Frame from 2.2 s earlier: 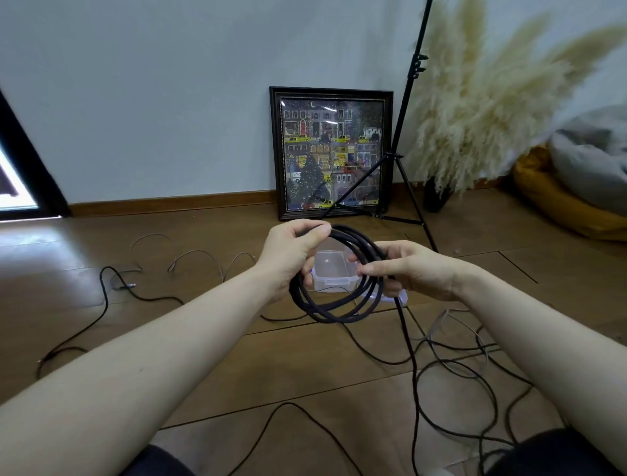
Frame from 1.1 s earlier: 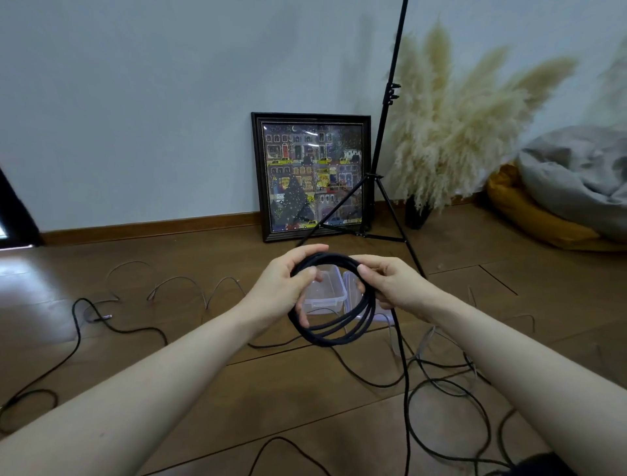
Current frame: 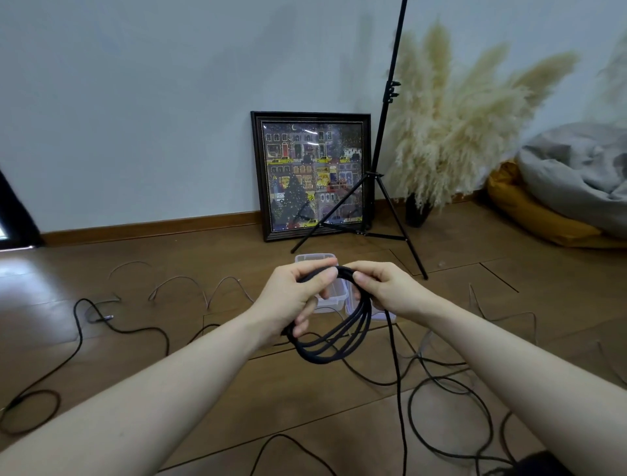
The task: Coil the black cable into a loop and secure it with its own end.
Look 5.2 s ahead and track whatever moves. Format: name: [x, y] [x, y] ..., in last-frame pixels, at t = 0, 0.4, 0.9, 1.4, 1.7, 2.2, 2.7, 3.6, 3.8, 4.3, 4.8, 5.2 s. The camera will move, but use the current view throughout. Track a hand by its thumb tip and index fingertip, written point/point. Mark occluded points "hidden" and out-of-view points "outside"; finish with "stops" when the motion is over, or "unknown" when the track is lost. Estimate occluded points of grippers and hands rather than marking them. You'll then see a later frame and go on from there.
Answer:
thick black cable: [362, 319] [352, 305] [359, 304] [353, 306] [359, 306] [344, 300] [299, 280] [279, 279] [279, 277] [272, 287] [316, 303] [362, 321]
left hand: [334, 276]/[339, 259] [314, 253]/[327, 248] [313, 252]/[325, 246] [301, 249]/[315, 244] [309, 249]/[321, 247] [299, 242]/[309, 236] [246, 235]/[252, 231] [219, 240]/[225, 240] [220, 242]/[223, 240] [239, 247]/[237, 239] [298, 266]/[296, 253] [332, 265]/[337, 262]
right hand: [355, 270]/[335, 269] [341, 277]/[332, 275] [353, 259]/[350, 276] [341, 270]/[336, 269] [347, 269]/[336, 267] [345, 279]/[339, 279] [391, 308]/[408, 320] [422, 246]/[430, 243] [431, 255]/[431, 250] [422, 258]/[422, 259] [350, 282]/[351, 284] [331, 280]/[333, 279]

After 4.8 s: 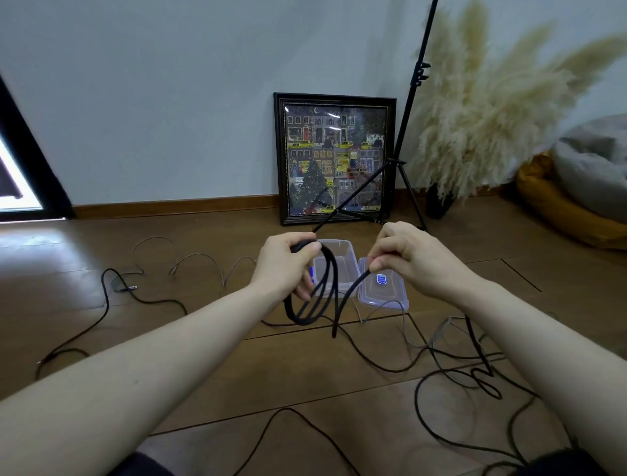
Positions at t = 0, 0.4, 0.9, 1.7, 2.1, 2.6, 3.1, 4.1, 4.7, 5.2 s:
thick black cable: [330, 283] [375, 303] [385, 312] [382, 298] [384, 288] [385, 282] [380, 288] [279, 260] [296, 272] [365, 304]
left hand: [314, 245]/[313, 233] [349, 246]/[354, 243] [357, 256]/[371, 257] [341, 246]/[333, 233] [337, 240]/[352, 227] [331, 228]/[345, 216] [332, 236]/[343, 221] [219, 225]/[227, 212] [281, 234]/[282, 217] [343, 250]/[350, 242]
right hand: [366, 263]/[366, 266] [346, 260]/[349, 259] [374, 250]/[389, 255] [370, 279]/[358, 268] [373, 260]/[355, 232] [377, 245]/[355, 217] [370, 252]/[349, 223] [421, 279]/[426, 283] [377, 271]/[382, 283] [340, 257]/[347, 275]

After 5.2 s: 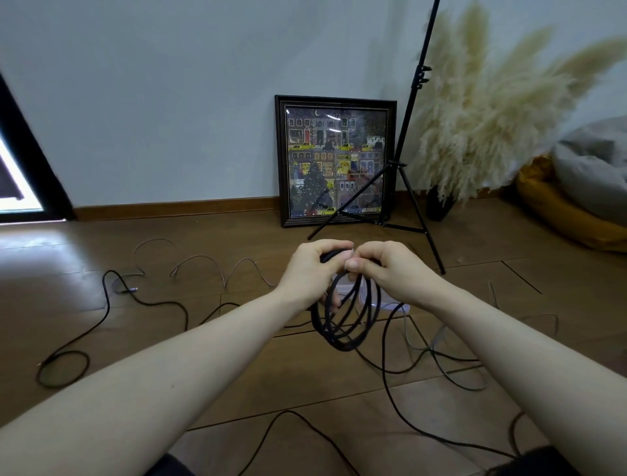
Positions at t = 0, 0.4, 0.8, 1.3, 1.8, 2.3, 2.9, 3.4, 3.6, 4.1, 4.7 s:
thick black cable: [368, 306] [356, 293] [373, 305] [381, 310] [378, 312] [378, 301] [372, 295] [374, 277] [371, 273] [373, 266] [371, 266]
left hand: [347, 252]/[353, 245] [327, 240]/[334, 234] [340, 247]/[352, 248] [341, 247]/[357, 249] [354, 258]/[363, 254] [338, 251]/[338, 238] [323, 232]/[326, 233] [320, 223]/[319, 239] [311, 220]/[312, 244] [311, 225]/[322, 247] [321, 235]/[317, 216]
right hand: [344, 260]/[350, 277] [366, 261]/[370, 265] [366, 256]/[367, 264] [359, 256]/[364, 262] [354, 257]/[353, 243] [356, 278]/[358, 274] [354, 272]/[350, 233] [356, 291]/[352, 235] [364, 290]/[355, 234] [367, 277]/[350, 223] [361, 278]/[354, 225]

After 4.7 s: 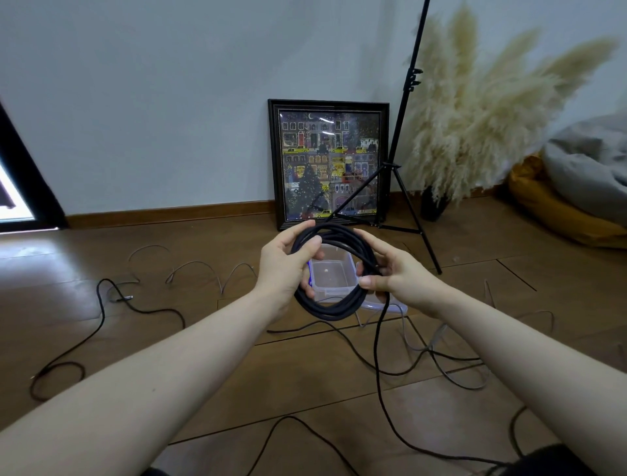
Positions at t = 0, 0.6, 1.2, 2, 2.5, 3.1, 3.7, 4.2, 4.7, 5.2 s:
thick black cable: [368, 269] [365, 276] [370, 278] [367, 289] [374, 286] [364, 287] [375, 283] [376, 292] [362, 285] [325, 269]
left hand: [318, 239]/[314, 221] [313, 236]/[315, 220] [319, 237]/[321, 225] [323, 238]/[329, 233] [331, 231]/[339, 226] [317, 231]/[325, 224] [325, 226]/[337, 225] [333, 241]/[347, 228] [326, 238]/[336, 228] [283, 230]/[290, 218]
right hand: [359, 281]/[350, 228] [367, 256]/[371, 248] [368, 249]/[372, 251] [362, 262]/[349, 268] [366, 259]/[358, 257] [356, 257]/[352, 270] [361, 258]/[351, 258] [365, 260]/[355, 267] [359, 259]/[355, 267] [399, 319]/[408, 328]

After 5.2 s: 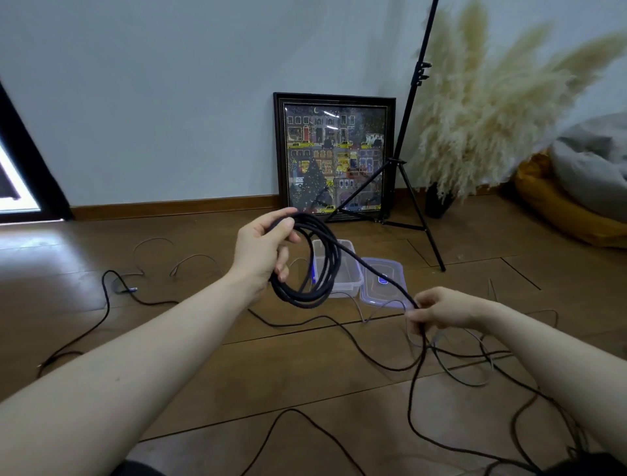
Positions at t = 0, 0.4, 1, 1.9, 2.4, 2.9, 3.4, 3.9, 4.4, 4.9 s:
thick black cable: [331, 263] [285, 263] [290, 274] [349, 288] [377, 291] [389, 303] [389, 319] [396, 332] [386, 319] [401, 299]
left hand: [290, 223]/[298, 211] [244, 226]/[249, 215] [268, 239]/[264, 225] [337, 243]/[335, 235] [358, 241]/[365, 245] [357, 238]/[366, 252] [375, 259]/[381, 266] [379, 293]/[391, 283] [368, 284]/[374, 252] [359, 244]/[358, 243]
right hand: [404, 315]/[413, 324] [442, 302]/[448, 300] [417, 286]/[419, 294] [363, 281]/[364, 279] [361, 254]/[365, 258] [351, 256]/[358, 256] [364, 287]/[361, 241] [372, 311]/[349, 267] [369, 300]/[362, 281] [368, 283]/[370, 274]

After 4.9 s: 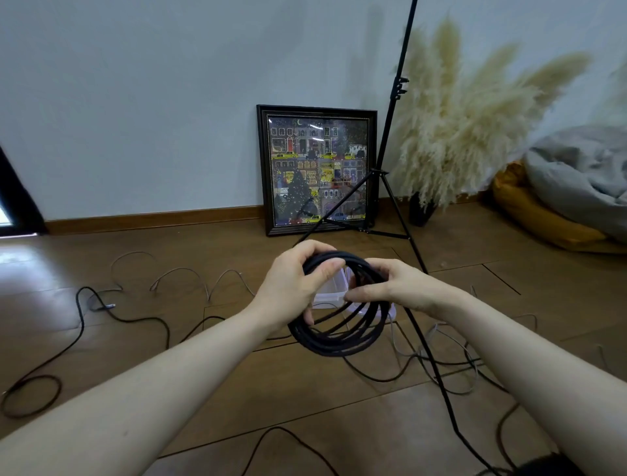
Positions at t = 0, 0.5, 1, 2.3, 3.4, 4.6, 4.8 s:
thick black cable: [380, 312] [374, 289] [373, 294] [344, 285] [372, 288] [277, 278] [272, 277]
left hand: [337, 258]/[337, 256] [327, 258]/[323, 238] [325, 251]/[318, 254] [286, 229]/[291, 233] [322, 249]/[320, 241] [225, 237]/[231, 235] [222, 236]/[227, 235]
right hand: [347, 297]/[350, 287] [355, 263]/[358, 260] [352, 271]/[354, 272] [342, 260]/[339, 277] [359, 255]/[357, 266] [427, 332]/[432, 329] [436, 319]/[438, 313]

